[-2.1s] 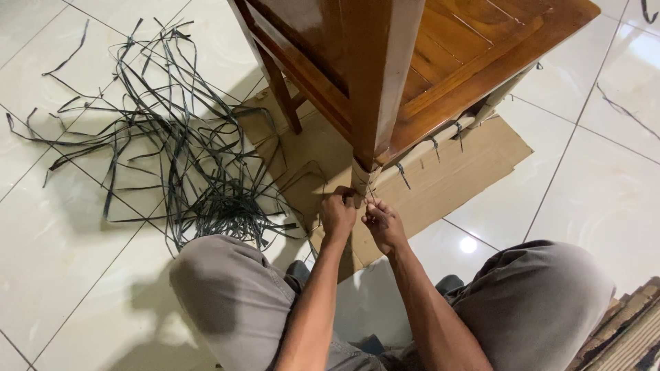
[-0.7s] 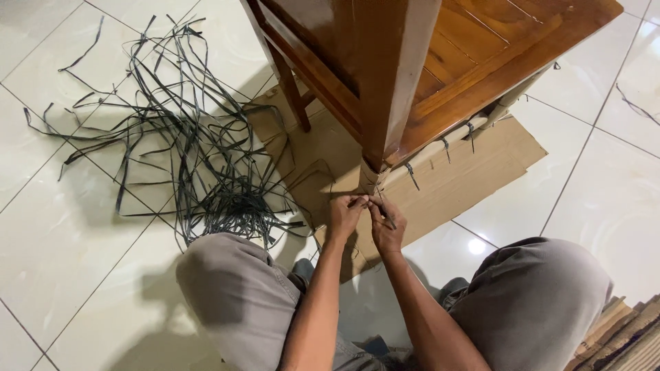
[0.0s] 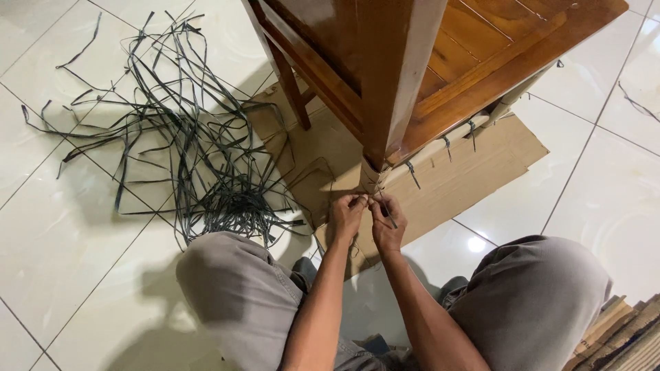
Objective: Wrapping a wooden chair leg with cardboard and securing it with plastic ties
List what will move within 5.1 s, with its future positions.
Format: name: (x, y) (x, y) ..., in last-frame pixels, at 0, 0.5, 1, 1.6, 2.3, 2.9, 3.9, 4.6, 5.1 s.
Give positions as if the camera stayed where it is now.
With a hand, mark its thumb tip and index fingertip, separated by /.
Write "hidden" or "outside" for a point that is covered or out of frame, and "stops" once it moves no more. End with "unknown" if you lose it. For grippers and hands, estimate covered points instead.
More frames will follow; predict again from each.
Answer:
black plastic tie: (379, 204) (379, 204) (379, 205) (379, 204) (379, 203) (378, 201) (375, 201) (373, 203) (368, 215)
left hand: (366, 197)/(368, 202) (366, 198)/(366, 200) (363, 200)/(366, 200) (352, 206)/(364, 200) (363, 203)/(364, 200) (364, 198)/(360, 201) (355, 196)/(357, 195) (361, 214)/(359, 213) (327, 236)/(328, 234)
right hand: (372, 200)/(374, 200) (373, 200)/(374, 198) (370, 202)/(370, 199) (371, 202)/(369, 200) (370, 201)/(368, 201) (370, 203)/(370, 200) (376, 214)/(377, 215) (359, 234)/(362, 237) (334, 247)/(335, 249)

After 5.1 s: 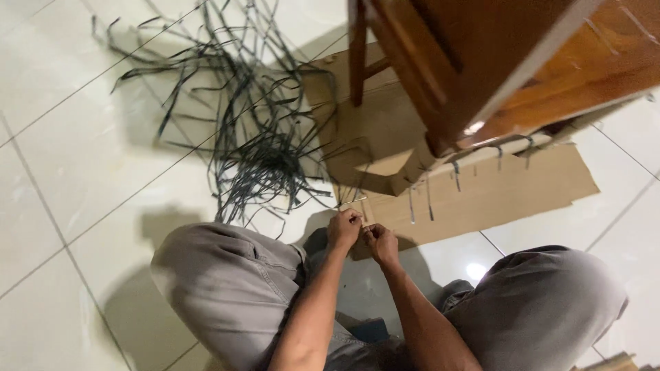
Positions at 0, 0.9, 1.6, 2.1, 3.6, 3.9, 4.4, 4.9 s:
black plastic tie: hidden (261, 221) (303, 204) (343, 216) (410, 203) (408, 201) (420, 209) (410, 214)
left hand: (360, 220)/(361, 218) (285, 221)/(276, 209) (311, 205)/(303, 200) (346, 219)/(341, 213) (385, 187)/(376, 181) (388, 192)/(379, 198) (395, 190)/(394, 192) (377, 202)/(383, 202)
right hand: (365, 232)/(364, 234) (340, 246)/(344, 246) (344, 224)/(347, 233) (351, 207)/(349, 206) (443, 215)/(441, 222) (434, 205)/(432, 210) (423, 206)/(423, 213) (426, 215)/(424, 221)

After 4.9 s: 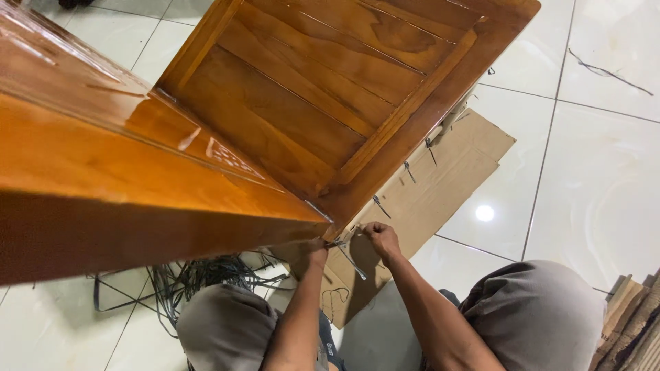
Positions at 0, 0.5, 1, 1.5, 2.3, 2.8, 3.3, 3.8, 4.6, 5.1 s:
black plastic tie: (349, 235) (346, 238) (350, 246) (350, 252) (352, 251) (348, 257) stops
left hand: (318, 237)/(324, 234) (333, 234)/(332, 234) (347, 243)/(344, 240) (349, 243)/(346, 241) (351, 250)/(348, 246) (348, 260)/(346, 254) (345, 259)/(345, 249) (342, 260)/(342, 257) (339, 254)/(340, 256) (342, 253)/(341, 258)
right hand: (361, 229)/(363, 235) (358, 240)/(361, 245) (356, 248)/(357, 250) (350, 259)/(352, 263) (355, 256)/(355, 252) (346, 251)/(352, 253) (345, 258)/(350, 257) (344, 263)/(347, 259) stops

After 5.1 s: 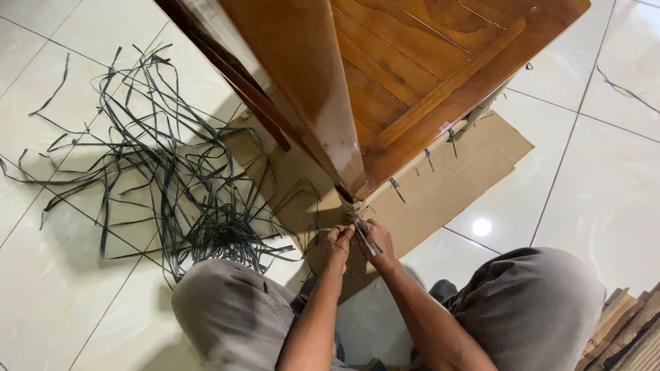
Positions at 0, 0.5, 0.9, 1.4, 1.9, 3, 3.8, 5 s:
left hand: (352, 227)/(350, 232) (343, 222)/(344, 227) (349, 223)/(347, 225) (350, 226)/(349, 221) (352, 229)/(351, 224) (338, 226)/(338, 227) (349, 224)/(351, 225) (349, 220)/(350, 223)
right hand: (356, 235)/(359, 230) (355, 236)/(358, 231) (353, 233)/(358, 230) (356, 232)/(360, 226) (356, 234)/(356, 226) (375, 232)/(376, 228) (370, 227)/(367, 223) (360, 224)/(359, 222)

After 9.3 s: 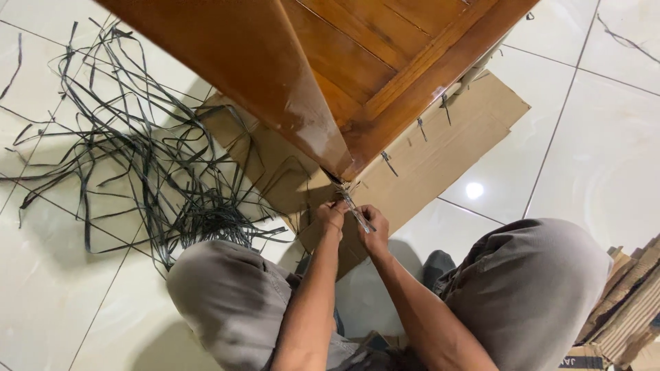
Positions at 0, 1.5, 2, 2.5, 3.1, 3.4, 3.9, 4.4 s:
wooden chair: (325, 62) (325, 62) (325, 62) (304, 13) (333, 5) (374, 5) (383, 9) (390, 31)
flat cardboard sheet: (379, 175) (379, 175) (379, 175) (379, 175) (376, 158) (374, 161) (379, 152) (387, 163)
left hand: (345, 202)/(343, 202) (318, 191)/(315, 199) (230, 104)/(226, 98) (170, 39)/(144, 39) (210, 63)/(179, 53) (237, 38)/(228, 21) (253, 46)/(259, 47) (282, 110)/(271, 95)
right hand: (356, 213)/(356, 214) (381, 204)/(381, 209) (374, 170)/(405, 133) (323, 188)/(335, 135) (447, 111)/(453, 71) (552, 49)/(518, 51) (480, 94)/(551, 63) (494, 43)/(588, 17)

